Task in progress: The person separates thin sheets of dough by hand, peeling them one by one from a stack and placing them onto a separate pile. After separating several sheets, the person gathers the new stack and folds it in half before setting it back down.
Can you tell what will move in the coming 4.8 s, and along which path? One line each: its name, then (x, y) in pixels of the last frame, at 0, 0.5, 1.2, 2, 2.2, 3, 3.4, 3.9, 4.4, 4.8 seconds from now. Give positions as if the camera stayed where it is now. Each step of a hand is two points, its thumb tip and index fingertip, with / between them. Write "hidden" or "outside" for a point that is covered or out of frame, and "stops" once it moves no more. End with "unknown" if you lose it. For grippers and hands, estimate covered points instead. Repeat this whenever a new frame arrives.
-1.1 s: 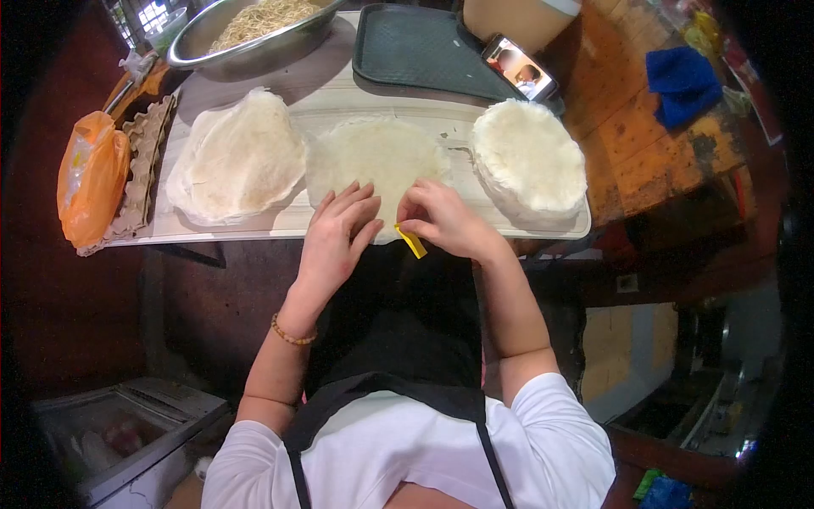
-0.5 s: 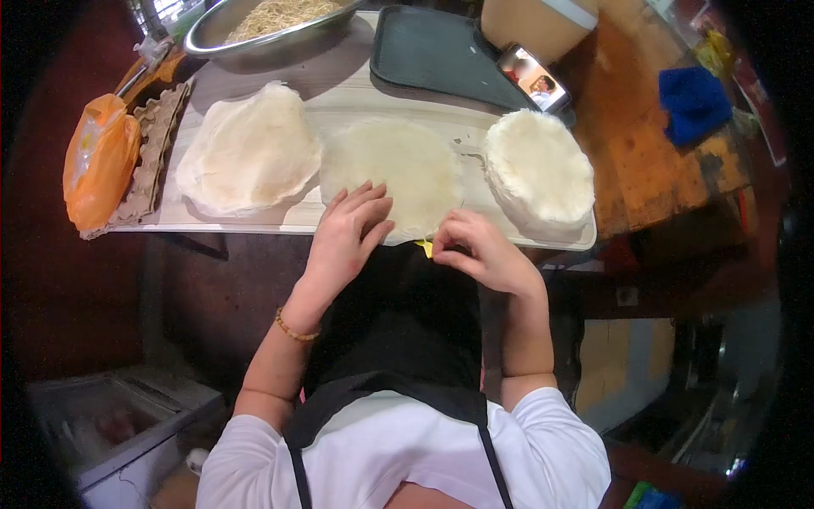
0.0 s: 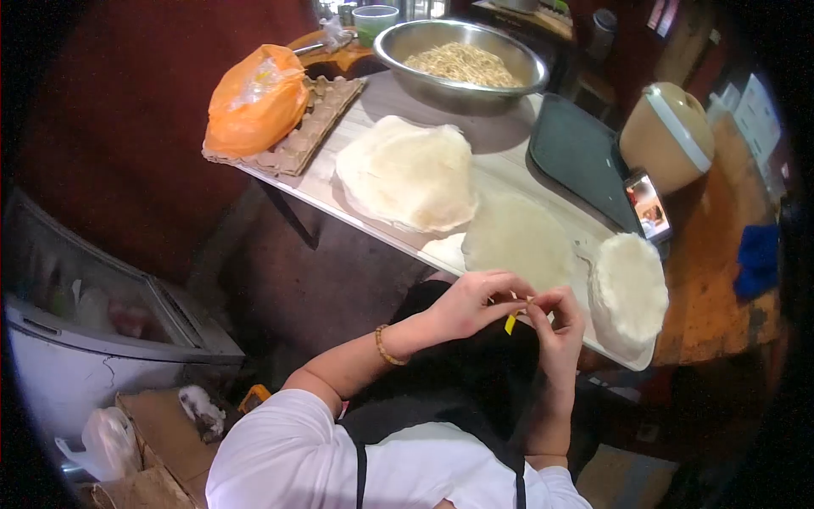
thin stack of round translucent dough sheets: (519, 244) (519, 244) (517, 261) (513, 266) (513, 267) (533, 279) (534, 279) (534, 277) (533, 276) (520, 286)
left hand: (517, 309)/(528, 288) (233, 53)/(230, 43) (501, 320)/(501, 313) (490, 314)/(493, 315) (480, 295)/(485, 300) (495, 307)/(501, 312) (497, 309)/(502, 311) (506, 307)/(510, 313) (509, 313)/(510, 317) (487, 281)/(491, 288)
right hand: (529, 304)/(534, 302) (566, 299)/(570, 299) (534, 311)/(529, 301) (568, 323)/(567, 306) (547, 327)/(551, 305) (523, 335)/(534, 308) (524, 316)/(529, 313) (516, 318)/(524, 312) (523, 313)/(525, 312) (521, 336)/(525, 333)

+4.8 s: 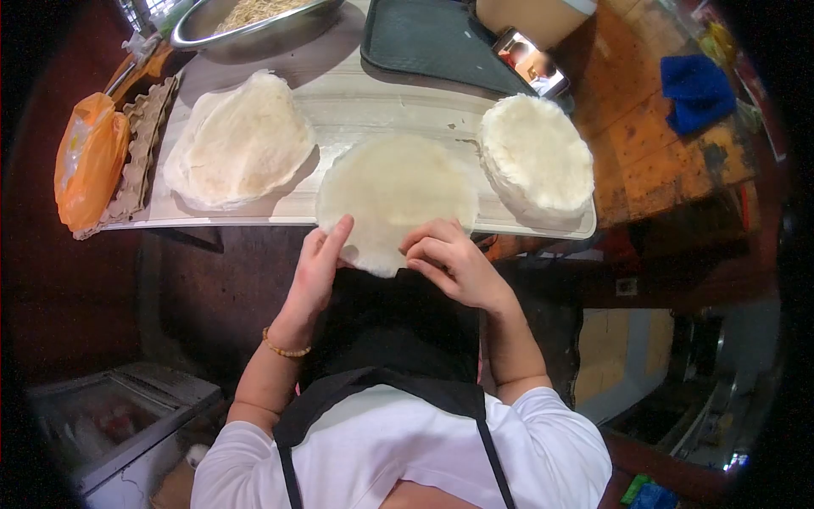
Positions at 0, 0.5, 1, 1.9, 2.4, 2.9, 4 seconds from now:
thin stack of round translucent dough sheets: (397, 201) (395, 191) (407, 177) (407, 176) (406, 174) (400, 178) (400, 170)
left hand: (346, 216)/(360, 219) (346, 223)/(354, 213) (355, 228)/(366, 228) (396, 246)/(397, 237) (382, 232)/(382, 239) (362, 227)/(354, 234) (341, 196)/(331, 200)
right hand: (413, 259)/(417, 254) (442, 216)/(427, 207) (389, 252)/(388, 225) (406, 233)/(409, 226) (400, 235)/(402, 215) (379, 226)/(376, 215) (374, 191)/(373, 182)

